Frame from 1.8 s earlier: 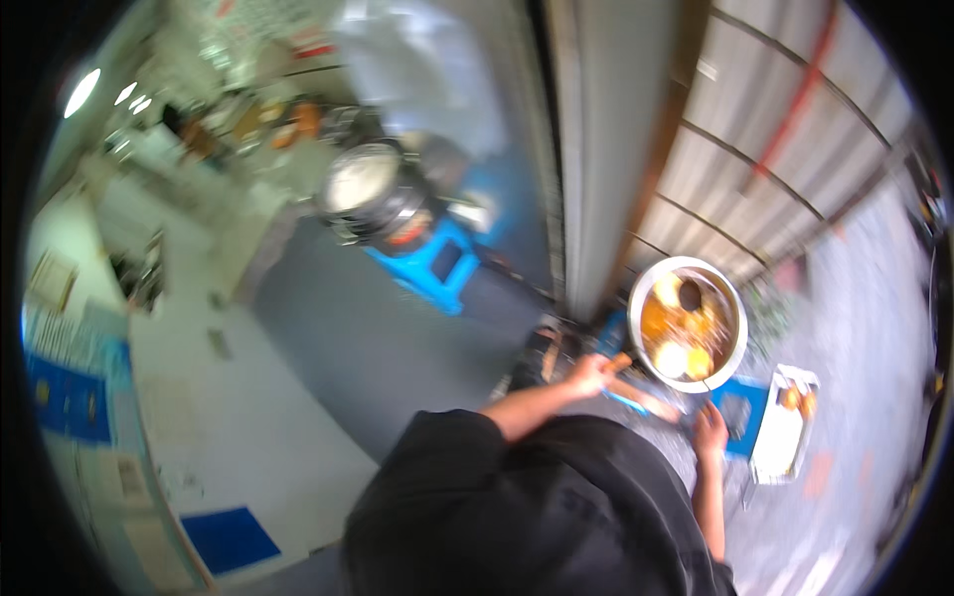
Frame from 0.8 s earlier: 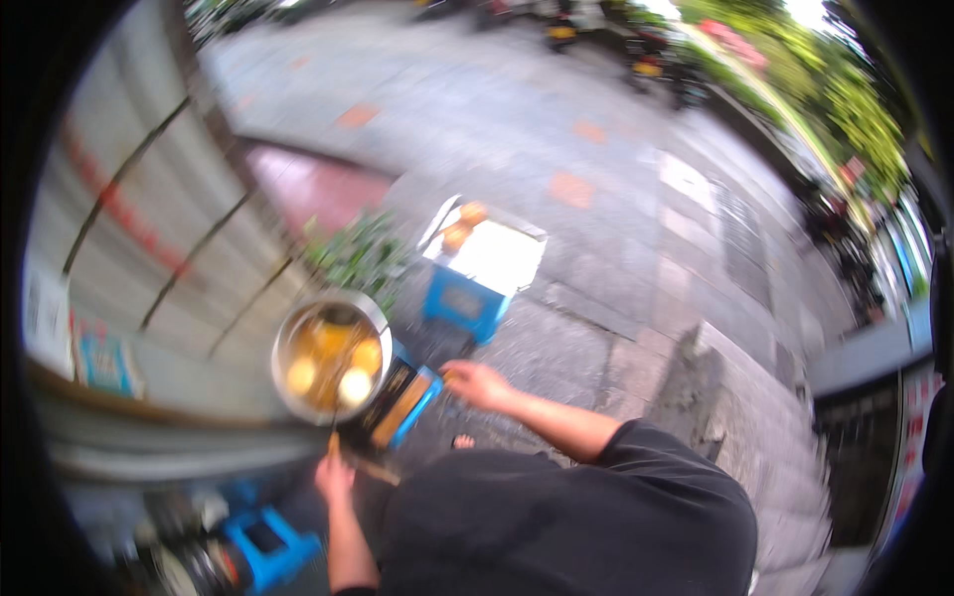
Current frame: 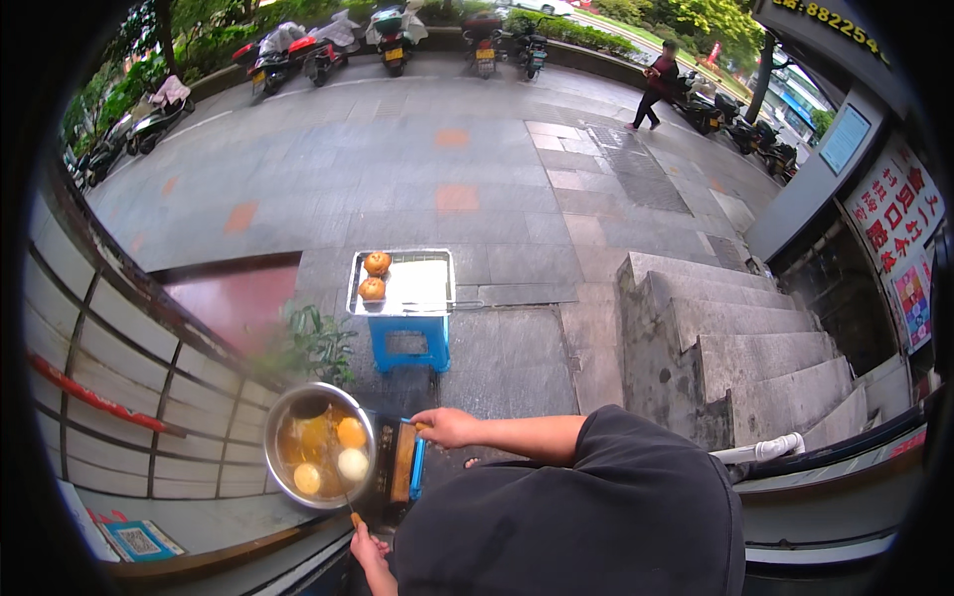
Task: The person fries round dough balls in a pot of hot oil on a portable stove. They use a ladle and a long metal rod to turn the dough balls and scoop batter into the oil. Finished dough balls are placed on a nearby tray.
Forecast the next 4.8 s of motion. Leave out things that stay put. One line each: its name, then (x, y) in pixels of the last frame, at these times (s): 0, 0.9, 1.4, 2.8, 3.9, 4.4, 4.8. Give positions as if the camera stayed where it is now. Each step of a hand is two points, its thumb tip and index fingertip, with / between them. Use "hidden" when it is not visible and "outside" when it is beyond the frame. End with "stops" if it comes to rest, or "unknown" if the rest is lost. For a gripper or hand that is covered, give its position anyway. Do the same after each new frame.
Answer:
long metal ladle with wooden handle: (367, 413) (351, 395) (359, 400) (348, 396) (339, 402) (343, 402) (346, 409)
round pale dough ball: (315, 429) (313, 430) (313, 429) (297, 450) stops
left hand: (359, 521)/(366, 529) (371, 523)/(381, 528) (372, 526)/(383, 532) (370, 518)/(379, 521) (353, 543)/(344, 550) unknown
right hand: (424, 436)/(414, 425) (413, 411)/(408, 398) (414, 414)/(408, 403) (413, 409)/(407, 397) (388, 411)/(384, 401) (388, 410)/(386, 400) (375, 414)/(376, 408)

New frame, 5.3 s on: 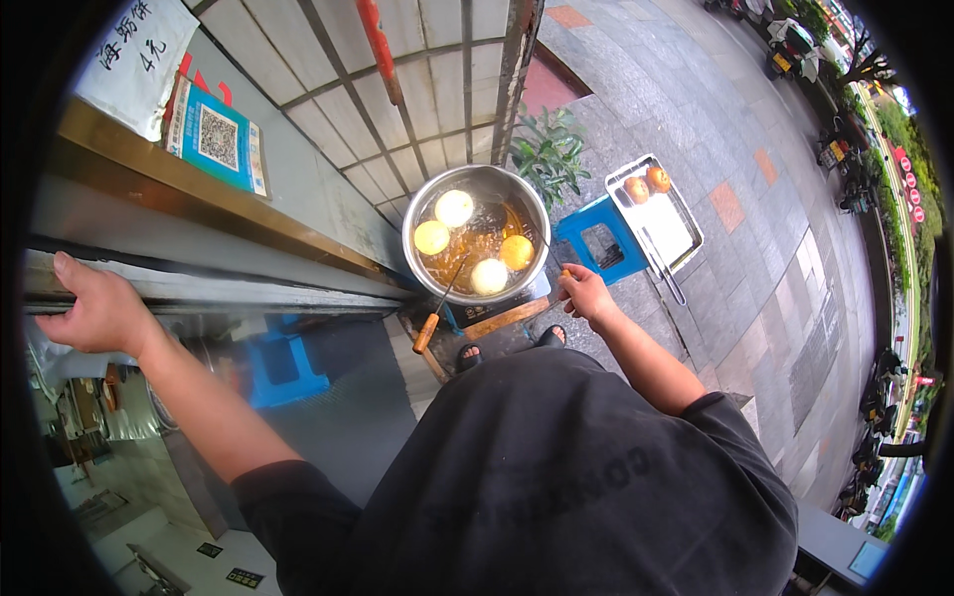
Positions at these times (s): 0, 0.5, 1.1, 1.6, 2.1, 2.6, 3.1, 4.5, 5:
long metal ladle with wooden handle: (540, 238) (525, 233) (535, 235) (514, 219) (529, 234) (517, 221) (515, 234) (500, 350) (257, 493)
left hand: (63, 244)/(44, 282) (64, 248)/(49, 288) (64, 244)/(46, 284) (62, 247)/(46, 285) (62, 246)/(44, 286) (64, 245)/(45, 289) (69, 233)/(46, 283) (502, 456)/(468, 432) (261, 547)/(253, 526)
right hand: (561, 278)/(563, 267) (557, 267)/(553, 273) (565, 277)/(564, 270) (550, 264)/(544, 262) (562, 274)/(557, 270) (554, 270)/(553, 259) (539, 281)/(539, 273) (483, 396)/(478, 401) (260, 550)/(261, 541)

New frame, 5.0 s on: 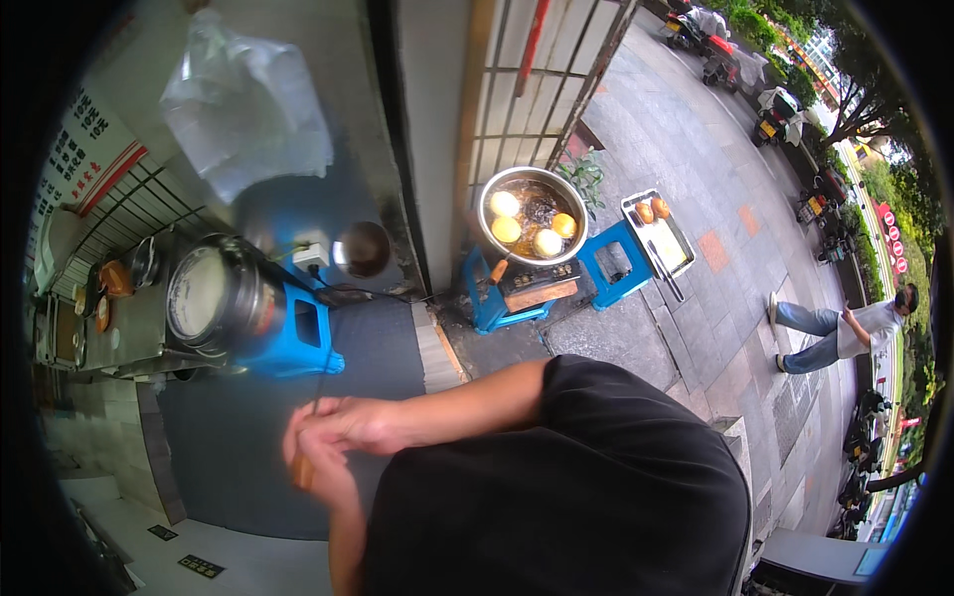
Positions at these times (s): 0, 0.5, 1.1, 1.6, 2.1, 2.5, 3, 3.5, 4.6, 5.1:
long metal ladle with wooden handle: (329, 355) (150, 389) (148, 305) (118, 308) (115, 335) (119, 328) (126, 329) (121, 332) (126, 336) (129, 338)
batter spoon: hidden hidden hidden (219, 291) (214, 322) (214, 289) (170, 285) (173, 290) (179, 275) (180, 295)
left hand: (303, 431)/(295, 410) (149, 492)/(150, 476) (114, 385)/(109, 387) (93, 364)/(89, 359) (91, 379)/(97, 374) (96, 371)/(101, 366) (106, 358)/(112, 356) (104, 358)/(110, 358) (110, 361)/(116, 360) (113, 364)/(118, 363)
right hand: (303, 432)/(300, 429) (274, 370)/(275, 348) (210, 301)/(217, 298) (223, 305)/(222, 290) (222, 313)/(229, 316) (230, 274)/(234, 280) (184, 304)/(177, 292) (189, 314)/(180, 303) (187, 288)/(193, 280) (190, 313)/(186, 302)

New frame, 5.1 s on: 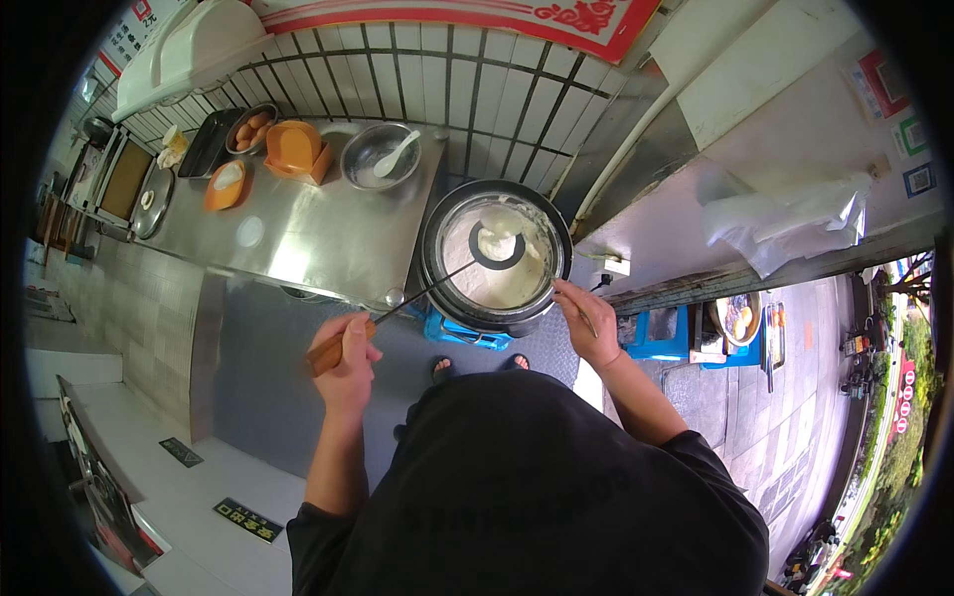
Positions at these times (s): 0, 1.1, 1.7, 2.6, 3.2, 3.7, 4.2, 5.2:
long metal ladle with wooden handle: (425, 291) (353, 252) (568, 302) (759, 324) (751, 315) (755, 321) stops
long metal ladle with wooden handle: (729, 328) (729, 328) (729, 328) (729, 328) (753, 324) (785, 332) (782, 347) (784, 343)
batter spoon: (540, 265) (528, 289) hidden hidden hidden hidden hidden hidden
round white batter cake: (496, 244) (447, 210) (648, 289) (781, 327) (769, 308) (769, 310) hidden hidden
left hand: (356, 320)/(361, 318) (205, 298)/(221, 291) (431, 314)/(436, 314) (748, 313)/(741, 310) (742, 314)/(737, 312) (751, 322)/(746, 319) (759, 325)/(754, 323) (759, 324)/(755, 323)
right hand: (561, 300)/(560, 284) (552, 291)/(548, 293) (627, 397)/(617, 395) (709, 361)/(700, 364) (740, 348)/(735, 351) (779, 360)/(777, 352) (780, 372)/(774, 366) (783, 366)/(777, 360)

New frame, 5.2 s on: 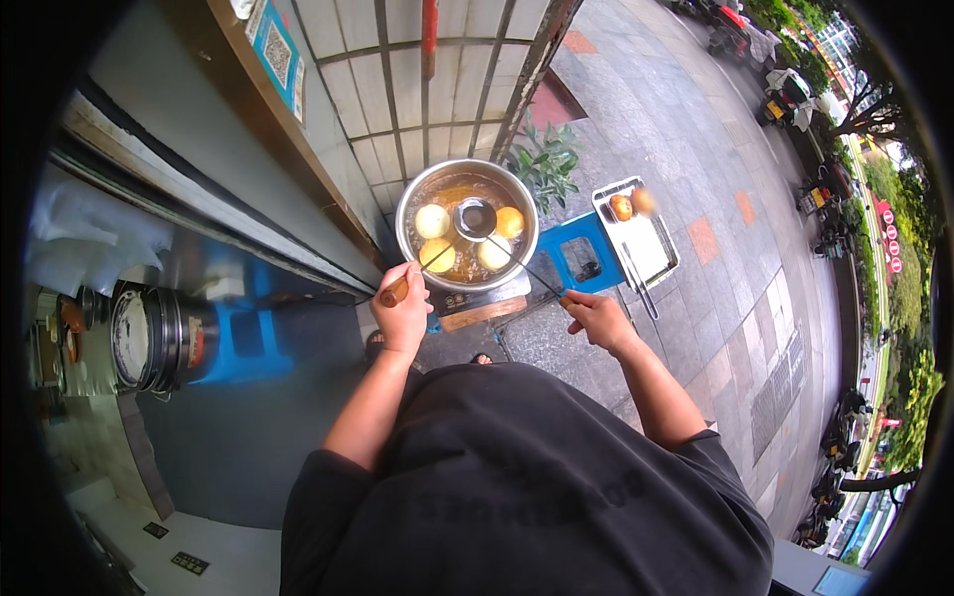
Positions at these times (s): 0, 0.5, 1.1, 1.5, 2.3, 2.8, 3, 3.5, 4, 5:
long metal ladle with wooden handle: (526, 270) (528, 269) (535, 224) (544, 236) (554, 242) (546, 260) (544, 258) (547, 240) (549, 256) (552, 279)
right hand: (572, 306)/(569, 294) (570, 303)/(568, 292) (576, 304)/(575, 291) (575, 324)/(577, 318) (582, 313)/(585, 296) (570, 308)/(571, 296) (571, 305)/(571, 295) (575, 303)/(578, 286) (581, 309)/(582, 292) (598, 341)/(598, 328)

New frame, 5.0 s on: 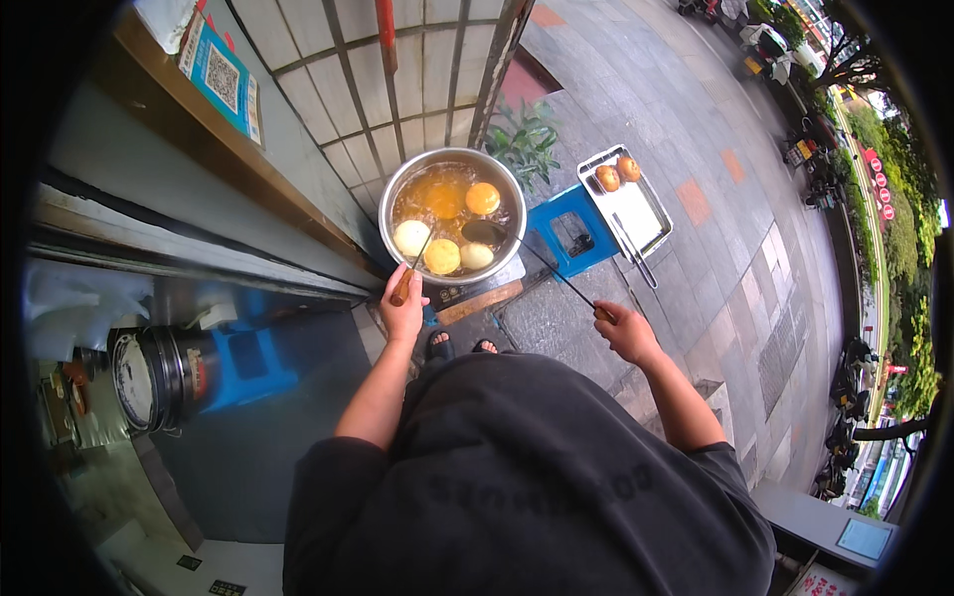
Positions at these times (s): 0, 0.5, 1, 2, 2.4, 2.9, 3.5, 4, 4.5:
long metal ladle with wooden handle: (425, 244) (423, 246) (426, 245) (428, 245) (428, 248) (429, 248) (430, 254) (435, 259) (443, 263)
long metal ladle with wooden handle: (546, 264) (539, 276) (546, 227) (548, 244) (544, 249) (550, 257) (548, 255) (537, 207) (531, 202)
round golden dough ball: (481, 198) (481, 198) (481, 198) (495, 238) (475, 252) (468, 257) (458, 249) (470, 231) (470, 231)
round pale dough ball: (475, 255) (453, 252) (441, 221) stops
left hand: (418, 276)/(407, 265) (419, 276)/(408, 265) (421, 281)/(409, 270) (421, 282)/(410, 272) (423, 282)/(411, 272) (424, 283)/(412, 273) (426, 292)/(414, 279) (426, 301)/(415, 287) (431, 302)/(421, 288)
right hand: (599, 321)/(598, 307) (609, 338)/(604, 318) (596, 291)/(596, 273) (608, 279)/(600, 265) (609, 273)/(601, 260) (622, 298)/(615, 282) (615, 301)/(610, 284) (576, 262)/(578, 247) (566, 261)/(568, 246)

